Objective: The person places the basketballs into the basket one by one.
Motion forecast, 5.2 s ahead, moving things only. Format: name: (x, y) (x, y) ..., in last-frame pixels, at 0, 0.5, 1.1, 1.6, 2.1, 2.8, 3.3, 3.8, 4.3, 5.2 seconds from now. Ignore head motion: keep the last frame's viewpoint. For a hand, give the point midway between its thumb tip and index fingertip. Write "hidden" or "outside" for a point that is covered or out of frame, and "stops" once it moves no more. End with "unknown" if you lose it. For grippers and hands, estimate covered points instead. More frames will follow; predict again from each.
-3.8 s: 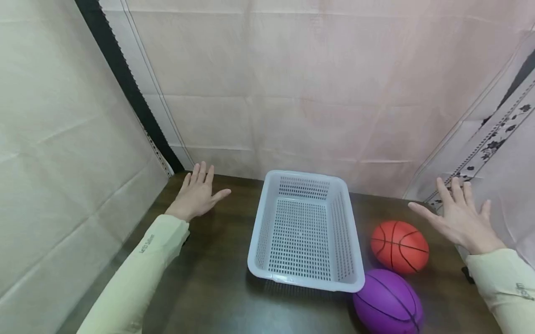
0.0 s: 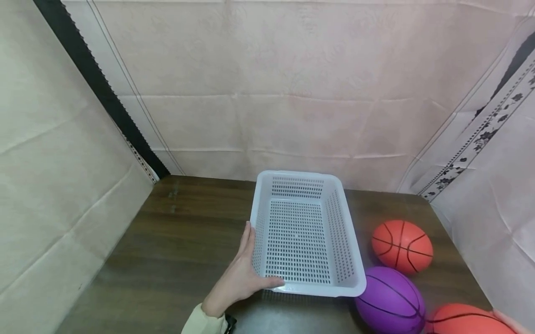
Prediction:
orange-red mini basketball: hidden hidden (409, 269) (386, 260) (374, 259) (358, 245) (360, 238) (356, 235) (348, 235) (341, 237)
left hand: (265, 252) (266, 252) (265, 252) (265, 252) (265, 252) (271, 248) (272, 244) stops

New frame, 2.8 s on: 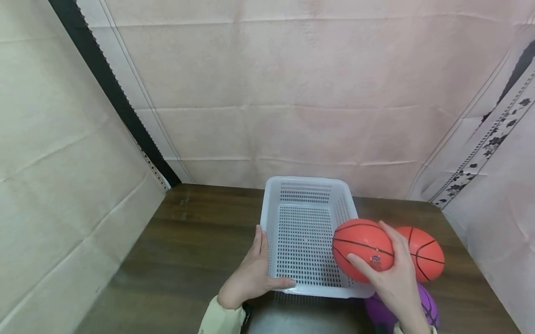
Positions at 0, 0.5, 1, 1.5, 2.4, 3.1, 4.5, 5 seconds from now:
orange-red mini basketball: (364, 250) (366, 243) (362, 241) (354, 240) (347, 242) (342, 245) (335, 246) (333, 246)
right hand: (364, 238) (366, 231) (363, 229) (353, 229) (345, 232) (340, 234) (330, 236) (329, 236)

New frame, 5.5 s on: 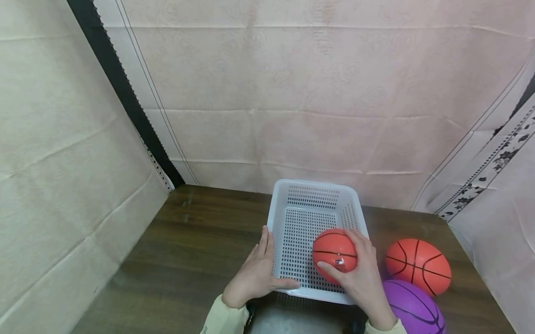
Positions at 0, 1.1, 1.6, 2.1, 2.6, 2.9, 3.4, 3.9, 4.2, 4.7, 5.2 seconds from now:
orange-red mini basketball: (336, 256) (333, 258) (332, 260) (331, 262) (330, 263) (330, 262) (329, 264) stops
right hand: (331, 246) (325, 250) (323, 252) (321, 255) (321, 254) (322, 253) (322, 253) (327, 251) (338, 250) (367, 250) (396, 261)

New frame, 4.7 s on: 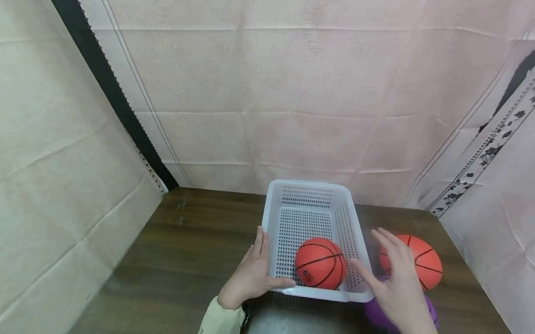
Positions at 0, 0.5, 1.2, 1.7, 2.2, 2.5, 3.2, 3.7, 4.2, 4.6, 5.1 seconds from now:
purple mini basketball: (400, 309) (400, 309) (400, 309) (400, 309) (400, 309) (399, 308) (400, 306) (403, 303) (408, 304) (415, 301) (419, 293)
right hand: (360, 247) (389, 257) (396, 269) (394, 276) (393, 284) (393, 286) (397, 289) (403, 286) (411, 283) (420, 281) (427, 274)

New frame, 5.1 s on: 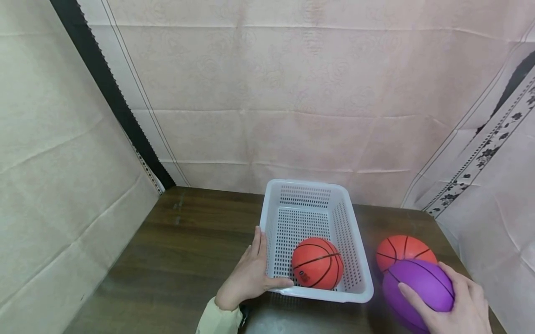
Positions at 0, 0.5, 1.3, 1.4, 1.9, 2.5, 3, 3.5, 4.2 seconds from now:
purple mini basketball: (418, 294) (415, 288) (402, 276) (401, 276) (397, 268) (393, 261) (391, 255) (384, 251) (378, 244)
right hand: (424, 275) (419, 268) (404, 258) (403, 258) (398, 252) (395, 244) (393, 239) (386, 235) (379, 229)

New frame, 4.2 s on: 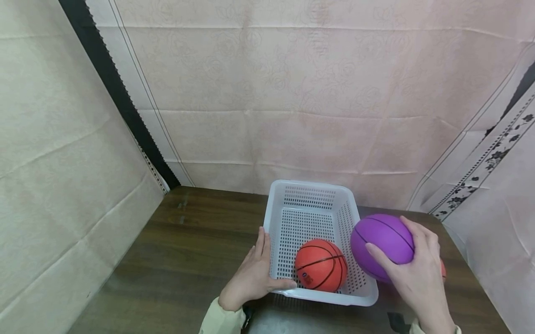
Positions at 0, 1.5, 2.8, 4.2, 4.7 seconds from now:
purple mini basketball: (383, 247) (366, 233) (355, 223) (345, 216) (343, 215)
right hand: (384, 232) (364, 218) (354, 209) (344, 202) (343, 201)

